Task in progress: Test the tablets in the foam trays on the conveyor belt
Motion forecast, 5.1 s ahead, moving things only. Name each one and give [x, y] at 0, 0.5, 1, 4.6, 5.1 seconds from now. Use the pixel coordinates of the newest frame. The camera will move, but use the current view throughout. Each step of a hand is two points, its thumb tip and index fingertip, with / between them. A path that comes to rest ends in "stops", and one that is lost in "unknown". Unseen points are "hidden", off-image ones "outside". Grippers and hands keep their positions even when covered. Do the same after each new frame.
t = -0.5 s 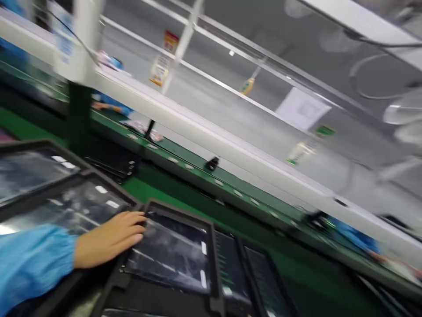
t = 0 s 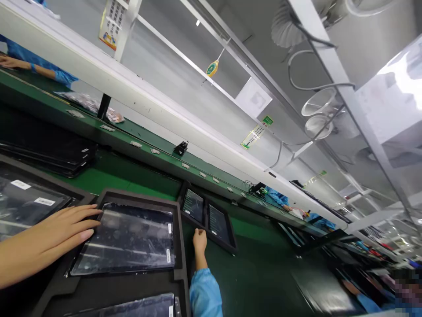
black foam tray with two tablets: [207, 217] [210, 207] [209, 207] [204, 271] [204, 271]
right hand: [197, 227]/[198, 229] [210, 220]/[212, 220] [203, 207]/[202, 207] outside/[81, 316] unknown

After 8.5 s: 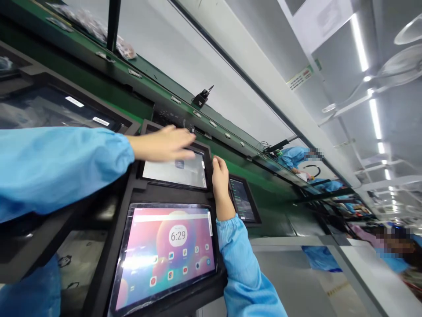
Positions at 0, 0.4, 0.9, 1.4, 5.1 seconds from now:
left hand: [191, 156]/[192, 141] [168, 132]/[163, 127] [166, 134]/[164, 130] [160, 139]/[165, 133] unknown
right hand: [215, 158]/[211, 157] [204, 165]/[209, 156] [202, 175]/[213, 160] [202, 176]/[212, 159] [217, 246]/[225, 221]

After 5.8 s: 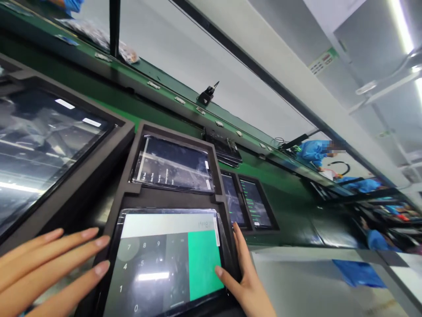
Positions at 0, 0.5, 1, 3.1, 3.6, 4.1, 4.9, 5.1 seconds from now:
black foam tray with two tablets: [171, 201] [171, 201] [171, 201] [193, 211] [244, 244] [247, 216] [249, 207] [249, 207]
right hand: [221, 259]/[235, 226] [202, 280]/[207, 246] outside/[150, 277] [258, 248]/[252, 245] [301, 310]/[280, 305] [266, 248]/[252, 248] [143, 231]/[146, 207] [143, 230]/[148, 210]

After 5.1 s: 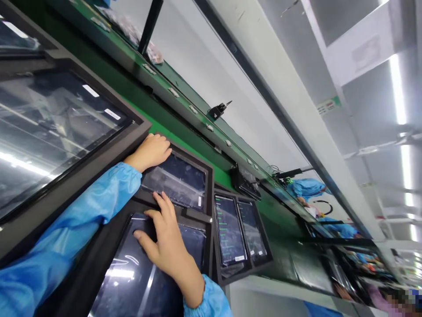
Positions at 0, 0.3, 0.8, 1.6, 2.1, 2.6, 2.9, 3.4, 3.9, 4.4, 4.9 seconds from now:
left hand: [170, 151]/[165, 151] [171, 146]/[168, 150] [174, 147]/[168, 149] outside [131, 310]/[148, 285] [61, 305]/[112, 272] [56, 314]/[112, 277] unknown
right hand: [135, 235]/[143, 214] [135, 233]/[142, 215] [190, 206]/[186, 198] [204, 179]/[199, 175] [215, 181]/[202, 179] [156, 198]/[151, 186] [157, 193]/[154, 180] [204, 262]/[220, 231] [203, 275]/[212, 251] [206, 208]/[204, 199] [200, 196]/[213, 182]

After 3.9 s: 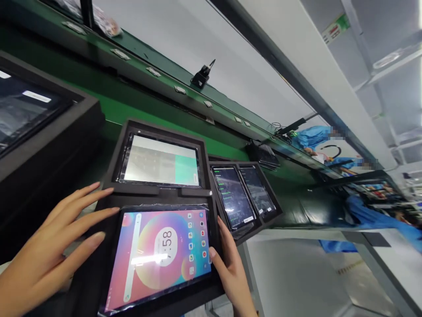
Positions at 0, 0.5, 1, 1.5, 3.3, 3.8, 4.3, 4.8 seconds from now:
black touchscreen tablet: [160, 255] [160, 255] [160, 255] [160, 255] [160, 255] [160, 255] [160, 255] [147, 262]
left hand: [93, 235]/[115, 210] [137, 166]/[142, 157] [138, 163]/[141, 153] [138, 159]/[143, 149] unknown
right hand: [213, 244]/[219, 220] [203, 183]/[200, 175] [196, 173]/[208, 155] [196, 173]/[208, 153] [205, 242]/[220, 210] [211, 264]/[224, 231] [213, 249]/[216, 226] [184, 207]/[174, 202]

